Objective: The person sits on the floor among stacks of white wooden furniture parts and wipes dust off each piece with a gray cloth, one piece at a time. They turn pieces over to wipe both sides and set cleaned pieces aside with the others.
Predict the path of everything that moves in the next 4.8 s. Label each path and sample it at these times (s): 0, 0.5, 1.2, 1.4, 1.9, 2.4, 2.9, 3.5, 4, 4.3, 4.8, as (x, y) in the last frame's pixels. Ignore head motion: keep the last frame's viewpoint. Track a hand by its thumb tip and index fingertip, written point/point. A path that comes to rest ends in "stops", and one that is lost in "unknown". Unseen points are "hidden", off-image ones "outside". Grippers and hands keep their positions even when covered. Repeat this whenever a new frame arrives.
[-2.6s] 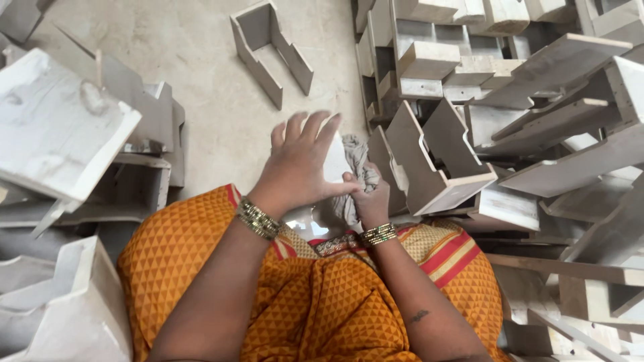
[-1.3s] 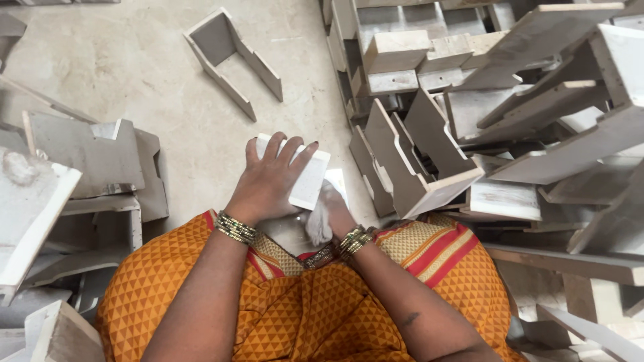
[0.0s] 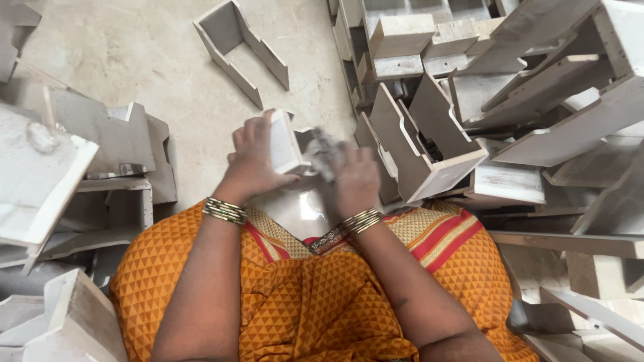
white U-shaped wooden holder: (290, 149) (287, 146) (277, 151) (274, 152) (293, 156) (299, 163) (303, 166) (305, 170) (303, 167) (303, 163) (301, 141)
gray cloth: (322, 156) (309, 180) (324, 162) (332, 166) (340, 166) (317, 143) (349, 137) (366, 144) (351, 168) (357, 181) (329, 193)
left hand: (296, 185)/(269, 111) (294, 183)/(269, 111) (284, 150)/(250, 114) (272, 146)/(246, 118) (288, 155)/(276, 120) (306, 181)/(304, 139) (306, 184)/(308, 143) (299, 184)/(300, 145) (307, 187)/(281, 118) (305, 199)/(301, 129) (297, 178)/(305, 152)
right hand: (332, 178)/(330, 155) (313, 190)/(306, 174) (332, 185)/(330, 177) (332, 188)/(334, 182) (346, 181)/(342, 160) (330, 161)/(325, 148) (360, 161)/(357, 146) (360, 161)/(363, 146) (353, 188)/(351, 165) (359, 181)/(364, 166) (333, 196)/(333, 181)

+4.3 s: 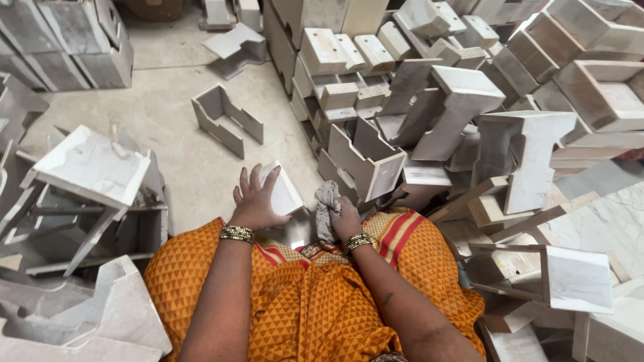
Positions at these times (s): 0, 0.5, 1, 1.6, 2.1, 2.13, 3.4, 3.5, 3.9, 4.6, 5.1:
white U-shaped wooden holder: (284, 194) (281, 171) (284, 163) (301, 161) (301, 162) (301, 162) (298, 168) (298, 167) (302, 170) (305, 173) (299, 175)
gray cloth: (327, 208) (306, 222) (313, 217) (300, 196) (294, 226) (295, 222) (303, 228) (303, 221) (314, 212) (310, 211) (316, 204)
left hand: (288, 224)/(279, 168) (281, 206)/(284, 185) (288, 189)/(263, 159) (291, 184)/(272, 162) (291, 187)/(270, 162) (292, 188)/(270, 162) (286, 211)/(282, 170) (289, 208)/(278, 166) (293, 220)/(297, 171) (294, 219)/(288, 168) (281, 211)/(261, 159)
right hand: (328, 207)/(330, 195) (310, 223)/(308, 212) (317, 215)/(322, 194) (298, 196)/(303, 177) (293, 213)/(290, 211) (295, 209)/(293, 206) (301, 220)/(311, 196) (303, 216)/(315, 196) (315, 204)/(316, 191) (309, 207)/(309, 195) (330, 199)/(330, 189)

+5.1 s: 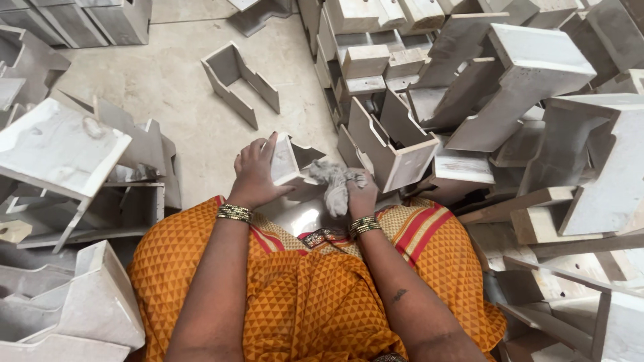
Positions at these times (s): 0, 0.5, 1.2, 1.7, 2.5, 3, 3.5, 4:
white U-shaped wooden holder: (295, 166) (298, 162) (277, 156) (285, 162) (183, 194) stops
gray cloth: (333, 183) (311, 182) (329, 171) (348, 186) (360, 150) (346, 160) (334, 157) (331, 180)
left hand: (292, 191)/(273, 132) (288, 194)/(270, 133) (259, 152)/(230, 133) (271, 149)/(270, 147) (299, 146)/(287, 127) (350, 182)/(345, 149) (343, 184)/(327, 133) (307, 148)/(322, 155)
right hand: (349, 180)/(351, 169) (319, 198)/(316, 179) (341, 174)/(346, 158) (340, 175)/(342, 171) (371, 141)/(369, 135) (360, 138)/(336, 137) (336, 165)/(340, 142) (333, 184)/(329, 153)

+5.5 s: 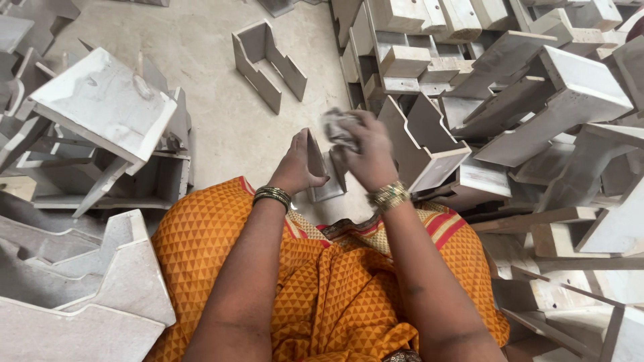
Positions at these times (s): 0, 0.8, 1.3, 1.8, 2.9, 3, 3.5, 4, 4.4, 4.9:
white U-shaped wooden holder: (324, 171) (332, 151) (341, 120) (350, 121) (362, 97) (362, 99) (363, 113) (368, 114) (368, 100) (373, 109)
gray cloth: (341, 131) (376, 130) (348, 142) (322, 205) (319, 152) (319, 148) (321, 203) (323, 165) (335, 164) (311, 160)
left hand: (327, 181)/(307, 130) (328, 163)/(299, 111) (320, 151)/(311, 114) (317, 148)/(321, 118) (321, 149)/(324, 121) (321, 147)/(319, 118) (312, 150)/(314, 116) (313, 144)/(303, 120) (317, 140)/(308, 123) (318, 140)/(309, 124)
right hand: (337, 152)/(336, 130) (378, 140)/(377, 120) (357, 158)/(347, 143) (335, 217)/(326, 200) (293, 161)/(296, 146) (295, 171)/(297, 150) (311, 221)/(310, 212) (319, 183)/(318, 156) (339, 183)/(335, 150) (306, 170)/(304, 158)

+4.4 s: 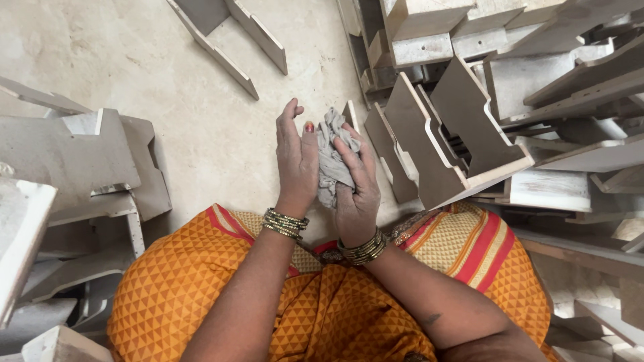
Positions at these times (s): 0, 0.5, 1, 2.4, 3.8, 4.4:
white U-shaped wooden holder: (342, 136) (344, 145) (329, 152) (298, 99) (327, 111) (350, 142)
gray cloth: (334, 158) (312, 139) (309, 188) (351, 136) (318, 145) (336, 137)
left hand: (308, 126)/(295, 101) (311, 125)/(297, 102) (298, 128)/(288, 106) (322, 132)/(316, 118) (304, 117)/(313, 92) (324, 122)/(320, 91)
right hand: (343, 181)/(331, 142) (306, 153)/(303, 137) (311, 184)/(305, 173) (359, 132)/(352, 123) (334, 157)/(325, 126) (322, 152)/(321, 128)

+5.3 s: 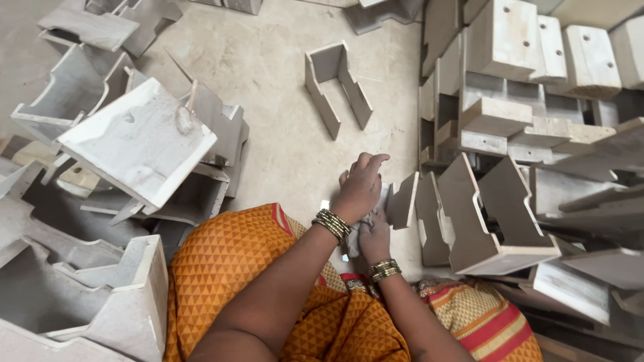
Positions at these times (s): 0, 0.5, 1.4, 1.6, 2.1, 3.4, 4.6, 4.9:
white U-shaped wooden holder: (392, 201) (394, 202) (378, 203) (384, 193) (389, 194) (381, 188) (356, 206) (371, 191)
gray cloth: (360, 231) (359, 231) (339, 246) (363, 221) hidden (368, 227) (380, 186) (421, 215)
left hand: (376, 179)/(386, 159) (370, 190)/(390, 167) (361, 178)/(384, 161) (362, 175)/(382, 161) (365, 182)/(385, 162) (379, 206)/(359, 143) (349, 224)/(350, 166) (346, 163)/(337, 135)
right hand: (366, 220)/(361, 208) (369, 199)/(361, 190) (347, 241)/(347, 233) (361, 233)/(363, 217) (353, 217)/(358, 205) (372, 227)/(373, 210) (371, 197)/(393, 180) (432, 198)/(425, 191)

